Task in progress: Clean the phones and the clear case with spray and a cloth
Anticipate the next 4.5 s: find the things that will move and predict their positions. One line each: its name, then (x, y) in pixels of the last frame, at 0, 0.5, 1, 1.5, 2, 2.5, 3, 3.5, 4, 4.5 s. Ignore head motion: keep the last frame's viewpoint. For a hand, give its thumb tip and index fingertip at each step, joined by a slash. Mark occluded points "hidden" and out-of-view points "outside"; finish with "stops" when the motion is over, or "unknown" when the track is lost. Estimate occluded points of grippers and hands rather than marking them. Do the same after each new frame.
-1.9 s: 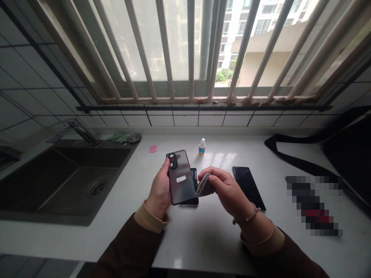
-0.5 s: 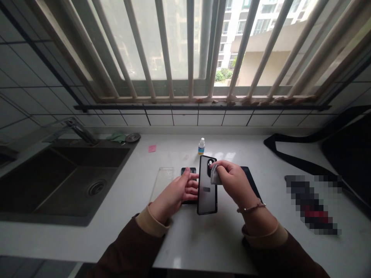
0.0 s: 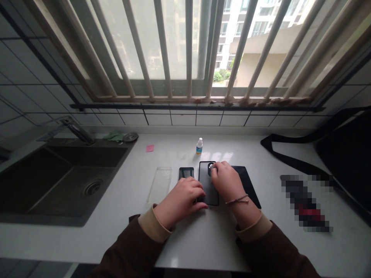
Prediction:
large black smartphone: (248, 185) (248, 185) (248, 185) (243, 190) (239, 187) (199, 192) (202, 196) (203, 196) (200, 197) (191, 175)
grey cleaning cloth: (212, 168) (221, 164) (234, 175) (236, 172) (234, 170) (202, 172) (206, 178) (208, 178) (208, 178) (218, 166)
left hand: (209, 208)/(207, 199) (209, 207)/(208, 204) (208, 207)/(207, 202) (209, 207)/(207, 202) (211, 205)/(209, 200) (202, 177)/(204, 175) (204, 180)/(206, 181) (205, 181)/(205, 185) (204, 180)/(205, 183) (176, 162)/(198, 168)
right hand: (216, 168)/(213, 170) (224, 167)/(222, 169) (241, 169)/(242, 173) (233, 171)/(244, 170) (230, 169)/(237, 168) (200, 172)/(210, 173) (202, 169)/(203, 171) (204, 168)/(207, 172) (207, 167)/(207, 169) (220, 157)/(220, 159)

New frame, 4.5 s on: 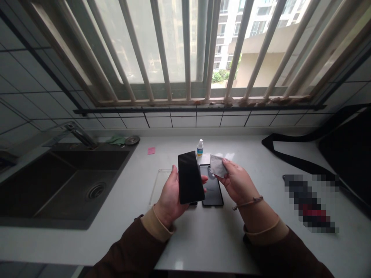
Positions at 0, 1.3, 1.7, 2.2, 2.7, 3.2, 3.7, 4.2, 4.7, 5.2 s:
large black smartphone: (190, 178) (191, 189) (183, 177) (180, 174) (193, 188) (183, 183) (181, 178) (194, 190) (183, 182) (179, 175)
grey cleaning cloth: (218, 167) (191, 170) (180, 190) (195, 203) (209, 162) (188, 183) (190, 197) (213, 165) (188, 186) (209, 184)
left hand: (177, 165)/(199, 169) (185, 167)/(202, 169) (174, 167)/(192, 170) (168, 165)/(186, 162) (188, 171)/(206, 177) (182, 170)/(194, 168) (177, 167)/(191, 166) (190, 172)/(207, 180) (182, 169)/(195, 168) (171, 164)/(186, 163)
right hand: (220, 158)/(220, 160) (198, 187)/(182, 175) (190, 201)/(175, 196) (199, 187)/(188, 189) (214, 165)/(207, 159) (199, 189)/(185, 188) (200, 188)/(189, 193) (215, 162)/(211, 158) (198, 190)/(185, 189) (211, 172)/(203, 173)

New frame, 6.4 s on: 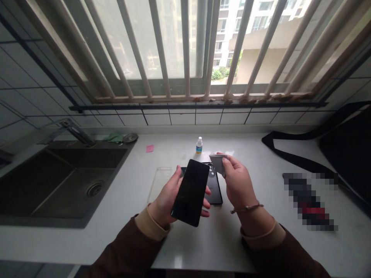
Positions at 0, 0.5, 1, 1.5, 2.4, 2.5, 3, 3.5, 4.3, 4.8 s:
large black smartphone: (191, 192) (193, 200) (183, 179) (180, 180) (191, 205) (190, 203) (186, 197) (192, 215) (200, 189) (198, 187)
grey cleaning cloth: (218, 164) (193, 173) (181, 202) (196, 201) (204, 169) (205, 168) (215, 171) (219, 169) (216, 166) (206, 167)
left hand: (182, 167)/(209, 186) (185, 168)/(210, 176) (176, 165)/(193, 171) (171, 162)/(190, 162) (191, 174)/(216, 193) (190, 172)/(215, 190) (184, 168)/(208, 181) (191, 181)/(216, 210) (207, 212)/(207, 170) (205, 210)/(205, 168)
right hand: (221, 159)/(215, 155) (201, 180)/(187, 170) (190, 206)/(171, 204) (203, 188)/(193, 192) (211, 168)/(199, 167) (213, 168)/(201, 167) (221, 164)/(210, 167) (224, 158)/(217, 158) (223, 165)/(213, 158) (214, 180)/(206, 164)

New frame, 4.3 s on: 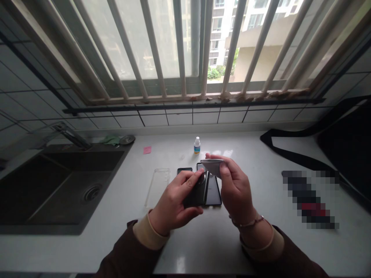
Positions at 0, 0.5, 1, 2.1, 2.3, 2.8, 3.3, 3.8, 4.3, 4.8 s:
large black smartphone: (196, 192) (194, 190) (187, 188) (186, 193) (187, 198) (186, 205) (182, 197) (174, 181) (171, 180) (183, 199)
grey cleaning cloth: (213, 168) (202, 169) (194, 172) (208, 170) (211, 167) (205, 170) (190, 173) (177, 204) (213, 176) (194, 173)
left hand: (204, 216)/(204, 171) (202, 213)/(201, 170) (197, 197)/(199, 167) (176, 168)/(200, 174) (182, 170)/(203, 182) (188, 174)/(200, 194) (184, 171)/(193, 178) (172, 166)/(179, 173) (171, 163)/(177, 173) (185, 172)/(195, 177)
right hand: (220, 166)/(210, 159) (211, 182)/(202, 166) (204, 195)/(191, 183) (215, 163)/(206, 159) (219, 162)/(210, 155) (215, 169)/(204, 163) (204, 188)/(190, 177) (196, 209)/(178, 209) (220, 163)/(212, 161) (205, 178)/(192, 169)

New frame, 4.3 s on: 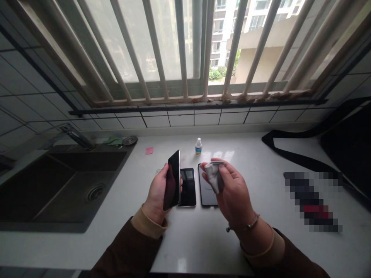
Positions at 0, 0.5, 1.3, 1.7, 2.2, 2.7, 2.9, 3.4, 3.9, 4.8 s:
large black smartphone: (173, 180) (185, 199) (170, 177) (170, 177) (175, 181) (165, 176) (165, 175) (166, 174) (169, 177) (165, 177)
grey cleaning cloth: (214, 176) (195, 173) (185, 201) (200, 198) (197, 183) (198, 178) (196, 179) (188, 179) (189, 193) (181, 179)
left hand: (172, 163)/(178, 173) (187, 173)/(196, 177) (161, 165)/(173, 161) (161, 163)/(174, 160) (167, 164)/(180, 158) (152, 162)/(163, 161) (160, 162)/(164, 164) (150, 164)/(168, 168) stops
right hand: (221, 163)/(213, 161) (205, 178)/(193, 169) (192, 203)/(179, 207) (207, 187)/(198, 189) (198, 173)/(193, 175) (201, 171)/(196, 170) (200, 172)/(193, 169) (196, 188)/(184, 177) (194, 181)/(186, 179) (191, 196)/(177, 186)

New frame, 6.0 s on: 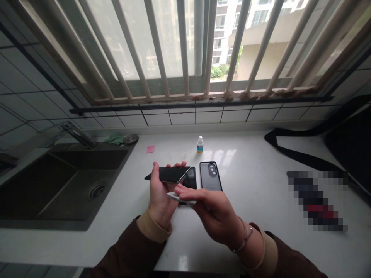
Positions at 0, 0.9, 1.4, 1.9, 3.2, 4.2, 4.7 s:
large black smartphone: (169, 174) (194, 206) (189, 206) (183, 208) (185, 193) (184, 181) (184, 211)
grey cleaning cloth: (181, 198) (201, 171) (195, 170) (189, 178) (182, 184) (173, 207) (178, 193)
left hand: (157, 162)/(169, 166) (200, 183)/(207, 212) (203, 182)/(202, 200) (196, 182)/(201, 187) (195, 178)/(207, 187) (197, 180)/(204, 185) (201, 184)/(191, 178)
right hand: (193, 203)/(181, 196) (209, 179)/(198, 169) (207, 181)/(194, 175) (193, 201)/(179, 202) (193, 202)/(176, 202) (183, 224)/(171, 225) (192, 204)/(175, 204)

